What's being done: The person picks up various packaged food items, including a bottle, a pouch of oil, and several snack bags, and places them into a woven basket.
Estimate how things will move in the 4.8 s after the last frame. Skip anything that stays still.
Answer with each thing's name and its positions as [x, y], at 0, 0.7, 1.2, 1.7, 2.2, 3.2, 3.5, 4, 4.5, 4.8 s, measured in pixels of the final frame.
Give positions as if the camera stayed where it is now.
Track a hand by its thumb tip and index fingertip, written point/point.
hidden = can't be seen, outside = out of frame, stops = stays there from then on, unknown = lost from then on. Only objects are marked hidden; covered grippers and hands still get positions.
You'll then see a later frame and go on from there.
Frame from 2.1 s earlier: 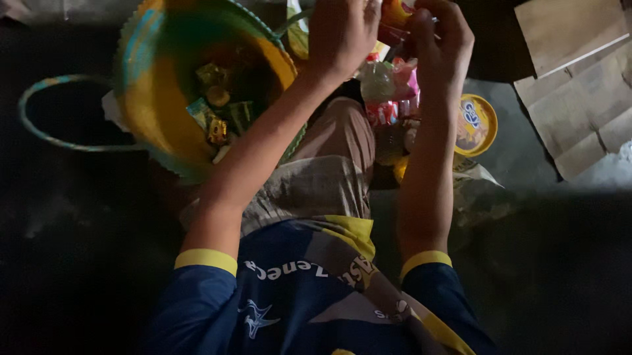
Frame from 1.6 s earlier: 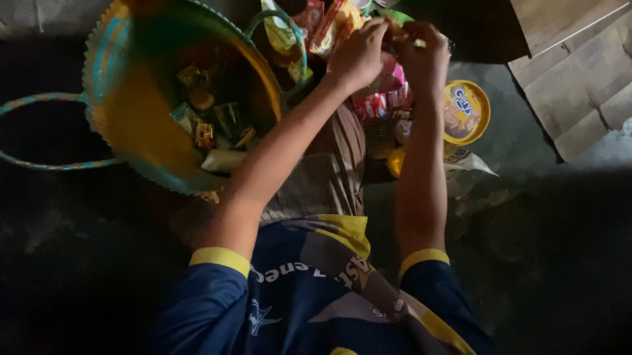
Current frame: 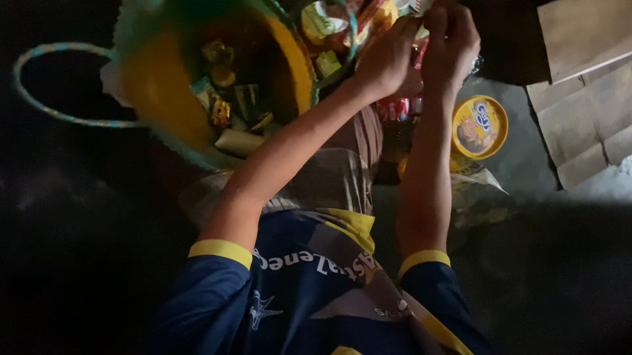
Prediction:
right hand: [442, 10]/[439, 8] [286, 10]/outside [204, 13]/outside [221, 12]/outside [225, 13]/outside [223, 20]/[223, 1] [223, 25]/[222, 5] [221, 32]/[219, 9] [218, 38]/[217, 13] [216, 38]/[215, 11]

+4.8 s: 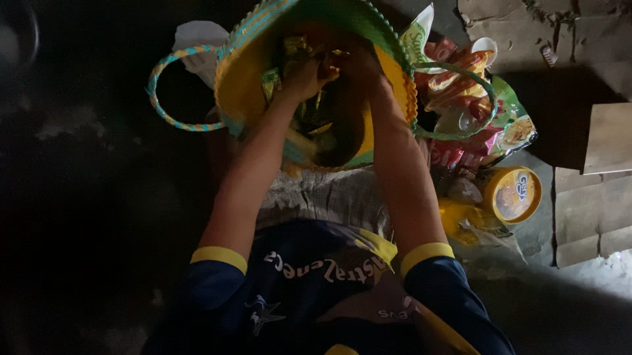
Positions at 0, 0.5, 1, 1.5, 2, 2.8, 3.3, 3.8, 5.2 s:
red and pink snack packets: [332, 59] [328, 58] [325, 59] [336, 51] [375, 24] [503, 62] [524, 93] [479, 114] [497, 108]
left hand: [337, 75]/[324, 58] [324, 69]/[315, 52] [319, 67]/[320, 70] [322, 53]/[328, 56] [352, 15]/[360, 30] unknown
right hand: [331, 60]/[339, 41] [331, 59]/[341, 38] [331, 61]/[343, 39] [335, 57]/[345, 37] [372, 37]/[387, 7] [510, 52]/[502, 60] [527, 88]/[539, 88] [488, 117]/[499, 110] [498, 100]/[508, 91]

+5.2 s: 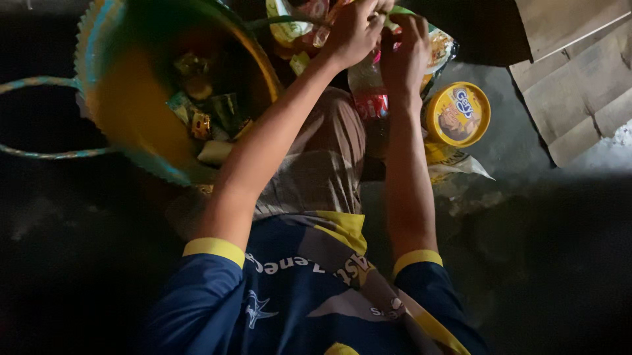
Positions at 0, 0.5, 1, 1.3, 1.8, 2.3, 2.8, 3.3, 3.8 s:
red and pink snack packets: [387, 41] [348, 66] [280, 109] stops
right hand: [387, 30]/[391, 15] [304, 18]/[302, 2] [148, 82]/[143, 77] [152, 86]/[141, 77] [153, 83]/[137, 52] [174, 68]/[157, 47] [164, 82]/[150, 54] [163, 88]/[151, 61] [166, 86]/[154, 62]

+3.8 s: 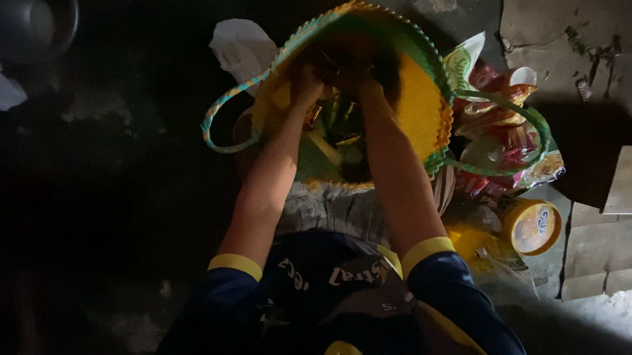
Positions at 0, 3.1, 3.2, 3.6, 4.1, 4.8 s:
brown and yellow snack packets: [336, 71] [550, 178] [540, 177] [498, 177] [489, 179] [503, 173]
right hand: [333, 75]/[336, 54] [544, 178]/[558, 172] [539, 178]/[553, 172] [507, 182]/[530, 175] [507, 179]/[524, 175] [562, 149]/[569, 152]

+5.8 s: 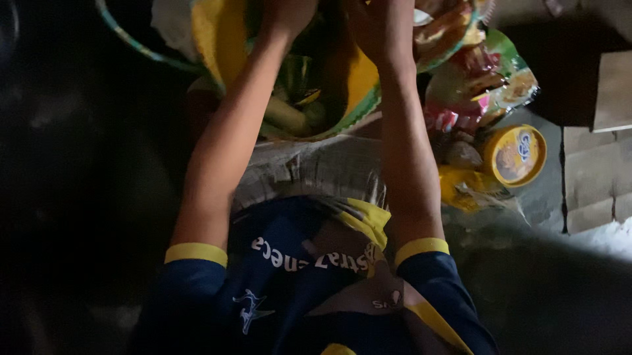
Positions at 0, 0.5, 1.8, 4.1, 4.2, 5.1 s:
green and clear cookie packets: hidden hidden [281, 38] [525, 71] [524, 74] [476, 96]
right hand: [345, 14]/outside [271, 20]/outside [282, 29]/[286, 19] [569, 54]/[582, 60] [563, 60]/[576, 66] [503, 94]/[507, 99]

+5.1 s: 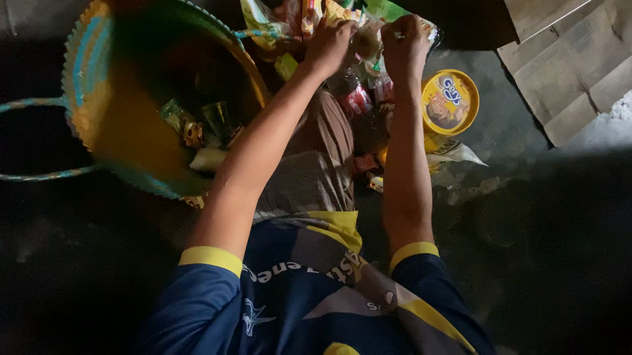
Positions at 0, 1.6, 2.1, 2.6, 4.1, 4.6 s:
green and clear cookie packets: [368, 39] [347, 72] stops
right hand: [389, 25]/[396, 28] [367, 19]/[369, 7] unknown

